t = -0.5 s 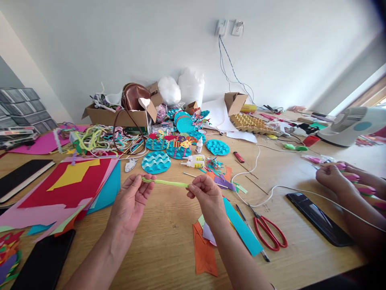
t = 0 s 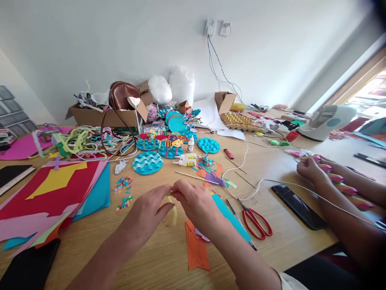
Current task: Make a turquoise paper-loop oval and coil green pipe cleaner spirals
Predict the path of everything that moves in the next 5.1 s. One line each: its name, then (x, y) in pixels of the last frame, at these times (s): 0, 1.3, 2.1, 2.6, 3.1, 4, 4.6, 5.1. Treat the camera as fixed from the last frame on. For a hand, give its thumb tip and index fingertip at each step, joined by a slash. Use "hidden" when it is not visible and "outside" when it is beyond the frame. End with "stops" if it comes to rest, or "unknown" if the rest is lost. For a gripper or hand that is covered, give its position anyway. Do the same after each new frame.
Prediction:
green pipe cleaner: (173, 201) (161, 200) (164, 202) (163, 188) (144, 205) (150, 207) (153, 212) (154, 222)
red-handled scissors: (254, 219) (271, 218) (190, 190) (182, 189) (171, 219) (173, 215) (176, 211) (178, 209)
left hand: (169, 200)/(176, 191) (167, 187)/(168, 183) (167, 196)/(168, 203) (164, 190)/(163, 194) (155, 181)/(157, 184) (159, 184)/(161, 192) (162, 186)/(162, 196) (167, 192)/(165, 206)
right hand: (177, 193)/(174, 197) (252, 217)/(255, 218) (173, 197)/(183, 191) (172, 194)/(176, 190) (166, 209)/(164, 232) (167, 206)/(163, 222) (171, 201)/(162, 216) (180, 196)/(167, 213)

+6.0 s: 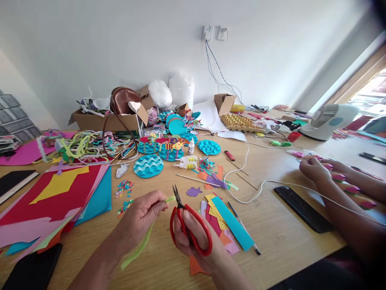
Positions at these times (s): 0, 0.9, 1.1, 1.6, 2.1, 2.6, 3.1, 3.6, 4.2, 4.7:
green pipe cleaner: (147, 235) (170, 215) (176, 215) (176, 221) (184, 227) (164, 211) (159, 211) (155, 208) (152, 201) (147, 204)
green pipe cleaner piece: hidden (187, 220) (196, 220) (204, 203) (213, 234) stops
red-handled scissors: (187, 223) (264, 218) (263, 220) (258, 224) stops
left hand: (167, 202)/(168, 213) (186, 191)/(183, 193) (190, 192)/(188, 193) (184, 196)/(182, 198) (176, 202)/(173, 207) (152, 203)/(153, 211) (150, 205)/(148, 216) (144, 202)/(140, 217) (141, 202)/(136, 219) (124, 198)/(126, 211)
right hand: (184, 210)/(178, 230) (265, 219)/(272, 230) (245, 214)/(244, 217) (211, 213)/(208, 218) (175, 210)/(175, 212) (171, 217)/(170, 224) (167, 217)/(165, 225) (167, 211)/(167, 220) (164, 207)/(165, 213) (171, 211)/(173, 222)

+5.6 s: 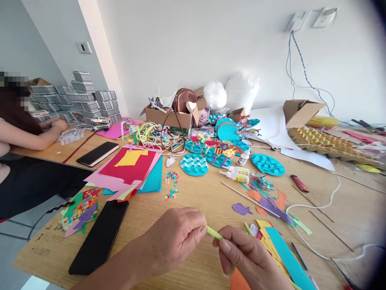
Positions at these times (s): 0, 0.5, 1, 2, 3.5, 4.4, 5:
green pipe cleaner: (213, 233) (203, 253) (202, 240) (189, 235) (205, 237) (203, 233) (203, 233)
thin wooden stick: (249, 199) (249, 199) (249, 199) (231, 182) (249, 214) (249, 218) (245, 215)
left hand: (205, 228)/(195, 243) (183, 246)/(175, 253) (183, 229)/(171, 234) (188, 206)/(189, 214) (214, 190)/(210, 190) (209, 189)/(208, 187) (213, 194)/(211, 188)
right hand: (217, 238)/(215, 257) (212, 260)/(220, 284) (212, 261)/(212, 279) (243, 187)/(237, 191) (230, 203)/(226, 207) (231, 204)/(228, 210) (226, 203)/(222, 206)

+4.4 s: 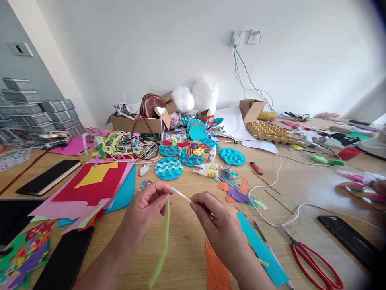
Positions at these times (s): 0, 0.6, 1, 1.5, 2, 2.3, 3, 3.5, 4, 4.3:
green pipe cleaner: (166, 242) (166, 241) (164, 239) (167, 245) (166, 245) (167, 245) (195, 174) (190, 178) (186, 171) (169, 171)
thin wooden stick: (210, 213) (209, 211) (209, 206) (207, 205) (203, 206) (208, 212) (211, 214) (212, 215) (214, 212) (216, 210)
left hand: (171, 194)/(171, 192) (176, 197)/(175, 191) (166, 193)/(169, 190) (166, 194)/(169, 194) (168, 193)/(170, 196) (174, 192)/(175, 198) (181, 200)/(186, 205) (180, 195)/(182, 199) (184, 200)/(186, 205) (177, 193)/(174, 195)
right hand: (193, 204)/(190, 210) (190, 203)/(186, 207) (186, 200)/(184, 204) (186, 200)/(182, 204) (185, 201)/(181, 202) (177, 210)/(169, 209) (187, 197)/(189, 207) (185, 198)/(185, 207) (184, 196)/(189, 204) (184, 208)/(180, 212)

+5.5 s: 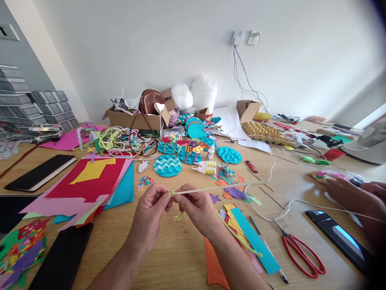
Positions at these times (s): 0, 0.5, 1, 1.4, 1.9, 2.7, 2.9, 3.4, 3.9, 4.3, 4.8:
green pipe cleaner: (180, 211) (184, 218) (184, 226) (186, 221) (182, 215) (185, 200) (184, 189) (169, 176) (176, 193) (177, 197) (177, 200)
thin wooden stick: (208, 188) (205, 183) (208, 184) (212, 182) (201, 176) (212, 178) (215, 184) (195, 173) (202, 169) (205, 179) (207, 190)
left hand: (174, 192)/(170, 195) (174, 196)/(180, 195) (174, 196)/(181, 198) (177, 195)/(180, 191) (173, 190)/(174, 194) (179, 197)/(179, 204) (180, 202)/(182, 210) (175, 197)/(171, 201) (178, 205)/(175, 209) (174, 197)/(173, 204) (173, 200)/(173, 208)
right hand: (175, 196)/(175, 206) (175, 194)/(178, 206) (176, 190)/(180, 206) (179, 189)/(183, 204) (178, 196)/(177, 201) (188, 191)/(185, 199) (186, 185)/(187, 193) (191, 197)/(186, 196) (178, 199)/(177, 199) (182, 201)/(182, 208) (186, 199)/(183, 203)

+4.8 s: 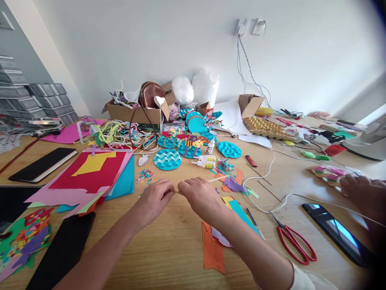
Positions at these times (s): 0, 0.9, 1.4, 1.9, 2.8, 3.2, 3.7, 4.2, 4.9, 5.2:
green pipe cleaner: (176, 191) (174, 187) (171, 166) (174, 172) (180, 191) (181, 197) (181, 178) (178, 193) (178, 199) (175, 197)
thin wooden stick: (205, 182) (213, 186) (186, 156) (189, 159) (209, 182) (205, 177) (200, 171) (206, 179) hidden hidden
left hand: (171, 191)/(172, 199) (174, 190)/(176, 195) (165, 178)/(167, 186) (170, 185)/(171, 193) (176, 194)/(175, 204) (176, 198)/(175, 209) (175, 194)/(177, 202) (176, 194)/(174, 202) (169, 201)/(168, 211) (172, 197)/(171, 205)
right hand: (185, 190)/(182, 194) (181, 184)/(176, 190) (186, 182)/(183, 187) (185, 181)/(180, 180) (193, 196)/(190, 201) (191, 189)/(191, 197) (193, 187)/(190, 179) (185, 196)/(182, 203) (189, 196)/(189, 202) (188, 193)/(187, 200)

